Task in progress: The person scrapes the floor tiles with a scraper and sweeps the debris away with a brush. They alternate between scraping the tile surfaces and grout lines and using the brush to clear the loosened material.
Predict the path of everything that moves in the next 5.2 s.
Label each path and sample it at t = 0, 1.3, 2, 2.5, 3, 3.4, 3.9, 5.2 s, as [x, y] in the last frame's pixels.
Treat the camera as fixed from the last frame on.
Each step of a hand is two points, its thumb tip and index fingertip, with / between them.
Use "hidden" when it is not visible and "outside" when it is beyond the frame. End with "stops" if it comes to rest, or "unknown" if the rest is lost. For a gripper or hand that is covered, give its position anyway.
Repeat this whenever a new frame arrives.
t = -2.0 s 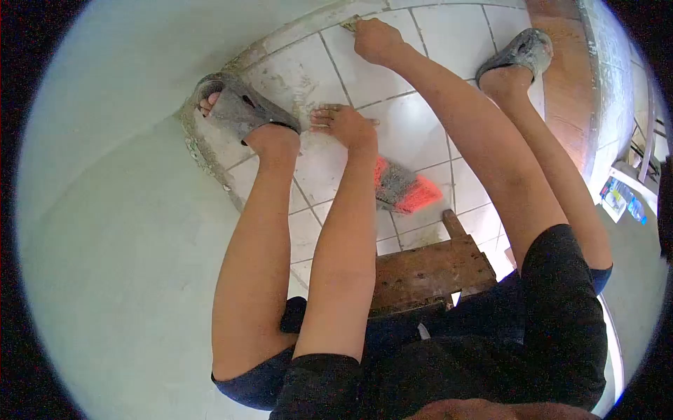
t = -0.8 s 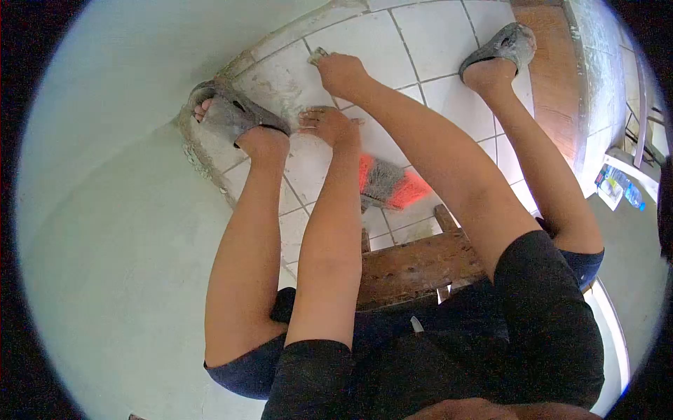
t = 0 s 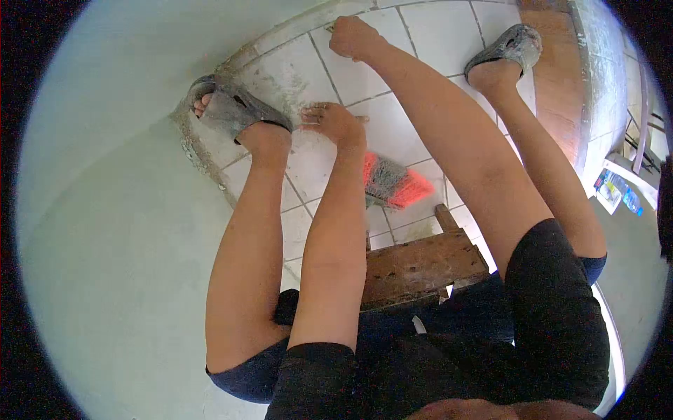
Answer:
metal scraper: [332, 28] [420, 95] [402, 139] [409, 172] [322, 250] [285, 304] [265, 284] [262, 275]
red and gray bristle brush: [390, 182] [390, 182] [390, 182] [390, 182] [385, 176] [378, 159] [388, 129] [387, 65]
left hand: [360, 119]/[310, 105] [363, 121]/[311, 106] [390, 150]/[381, 154] [410, 195]/[401, 198] [320, 294]/[298, 271] [271, 324]/[254, 304] [262, 317]/[237, 301] [275, 324]/[254, 304]
right hand: [339, 40]/[341, 38] [425, 108]/[421, 99] [401, 147]/[400, 148] [418, 150]/[402, 161] [384, 206]/[370, 187] [384, 208]/[372, 185] [396, 164]/[418, 133] [411, 97]/[409, 84]

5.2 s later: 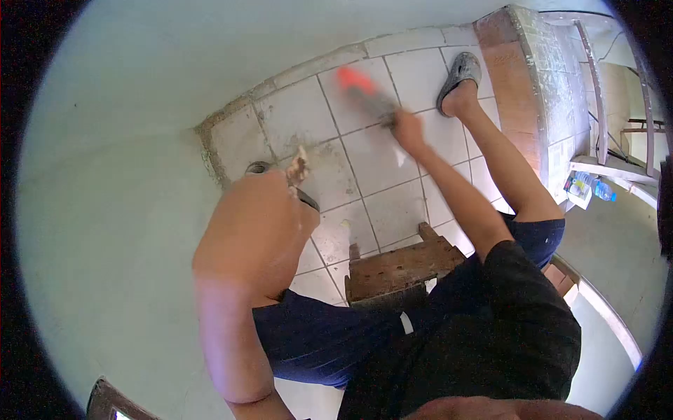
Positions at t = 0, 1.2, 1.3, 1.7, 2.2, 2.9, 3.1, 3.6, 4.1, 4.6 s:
metal scraper: [298, 169] [266, 161] [269, 158] [231, 167] [238, 162] [209, 185] [208, 184] [188, 219] [180, 248] [197, 234]
red and gray bristle brush: [373, 102] [344, 106] [317, 131] [362, 117] [316, 158] [314, 119] [296, 181] [432, 144] [317, 193] [422, 163]
left hand: [299, 205]/[283, 202] [263, 184]/[248, 192] [262, 181]/[246, 191] [229, 191]/[216, 196] [234, 187]/[218, 192] [205, 210]/[195, 215] [202, 206]/[192, 209] [183, 238]/[177, 237] [179, 269]/[170, 264] [192, 258]/[180, 249]
right hand: [390, 123]/[389, 113] [348, 123]/[346, 117] [326, 149]/[321, 143] [376, 140]/[378, 132] [331, 178]/[326, 172] [320, 140]/[325, 133] [307, 195]/[304, 184] [421, 165]/[430, 160] [323, 218]/[332, 211] [413, 181]/[420, 178]

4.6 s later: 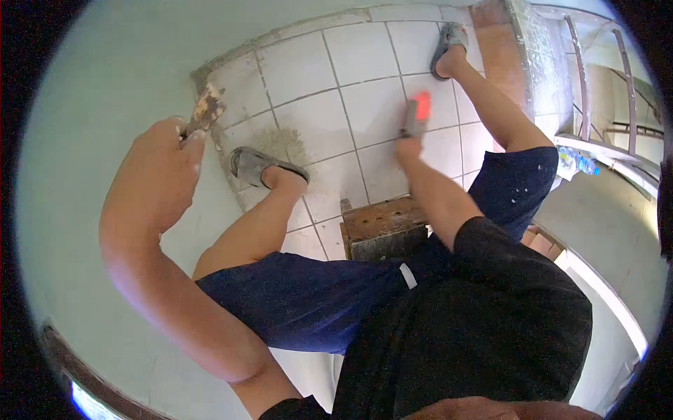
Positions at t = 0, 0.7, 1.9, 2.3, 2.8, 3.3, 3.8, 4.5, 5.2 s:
metal scraper: [205, 113] [228, 94] [217, 92] [195, 115] [162, 143] [154, 101] [166, 104] hidden hidden
red and gray bristle brush: [414, 126] [460, 139] [342, 124] [321, 114] [357, 35] [265, 52] [221, 63] [225, 96] [216, 42]
left hand: [193, 136]/[176, 138] [224, 116]/[203, 125] [208, 116]/[189, 116] [189, 139]/[177, 139] [158, 167]/[156, 182] [157, 123]/[155, 142] [167, 129]/[164, 147] [194, 133]/[177, 158] [195, 146]/[194, 146]
right hand: [406, 140]/[413, 138] [447, 131]/[445, 133] [340, 149]/[343, 146] [332, 135]/[338, 125] [351, 32]/[360, 32] [284, 63]/[274, 53] [234, 66]/[226, 58] [239, 89]/[231, 92] [223, 53]/[214, 47]

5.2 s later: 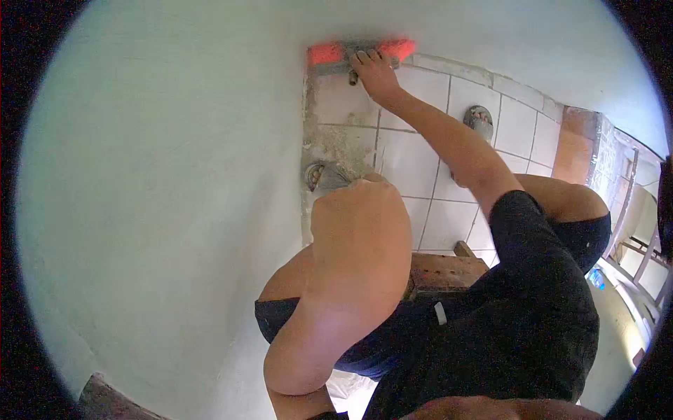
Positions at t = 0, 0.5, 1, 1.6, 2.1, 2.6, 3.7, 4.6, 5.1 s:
red and gray bristle brush: [360, 55] [363, 54] [347, 61] [326, 118] [326, 132] [335, 134] [363, 51] [360, 136] [356, 132]
left hand: [377, 217]/[373, 213] [387, 208]/[382, 203] [383, 202]/[377, 195] [394, 207]/[376, 193] [386, 201]/[382, 193] [391, 209]/[386, 198] [397, 206]/[377, 196] [389, 201]/[382, 192] [337, 162]/[322, 168]
right hand: [362, 69]/[355, 58] [363, 71]/[356, 60] [356, 76]/[355, 68] [335, 128]/[345, 118] [327, 135]/[337, 128] [337, 127]/[345, 117] [374, 60]/[373, 48] [381, 142]/[379, 136] [365, 142]/[359, 134]

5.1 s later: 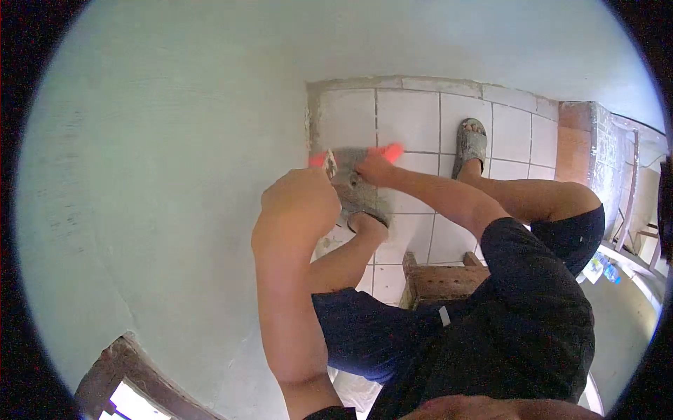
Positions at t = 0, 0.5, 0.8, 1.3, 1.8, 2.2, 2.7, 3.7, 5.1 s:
metal scraper: [330, 167] [323, 165] [325, 165] [360, 209] [314, 212] [318, 266] [334, 310] [299, 269] [296, 292]
red and gray bristle brush: [354, 161] [360, 122] [372, 185] [440, 162] [419, 141] [346, 155] [349, 209] [350, 197] [347, 255]
left hand: [322, 193]/[312, 199] [313, 186]/[301, 194] [314, 188]/[310, 195] [362, 224]/[341, 245] [320, 230]/[308, 248] [325, 281]/[314, 294] [340, 322]/[330, 326] [310, 285]/[300, 290] [305, 303]/[300, 314]
right hand: [363, 169]/[357, 162] [372, 135]/[369, 133] [390, 190]/[387, 184] [443, 187]/[453, 182] [421, 159]/[427, 147] [349, 170]/[342, 165] [372, 212]/[361, 205] [364, 214]/[361, 204] [352, 266]/[346, 257]

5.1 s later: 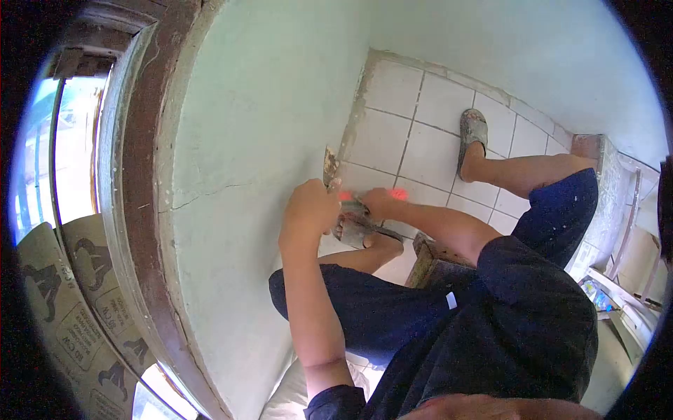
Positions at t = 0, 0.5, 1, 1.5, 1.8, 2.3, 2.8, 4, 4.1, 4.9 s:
metal scraper: [330, 170] [338, 167] [356, 156] [433, 145] [428, 141] [412, 110] [408, 101] [381, 81] [381, 100] [385, 65]
red and gray bristle brush: [363, 201] [423, 131] [392, 195] [441, 194] [434, 203] stops
left hand: [337, 183]/[321, 204] [343, 184]/[331, 206] [362, 160]/[341, 179] [429, 142]/[438, 165] [428, 145]/[438, 154] [413, 111]/[421, 124] [407, 105]/[411, 113] [386, 86]/[386, 94] [386, 102]/[386, 110] [392, 75]/[389, 82]
right hand: [367, 211]/[363, 201] [427, 140]/[432, 136] [402, 212]/[400, 204] [434, 204]/[436, 200] [446, 134]/[439, 144] [409, 115]/[411, 121] [408, 102]/[411, 108] [379, 90]/[388, 91] [381, 97]/[387, 101] [388, 65]/[387, 72]

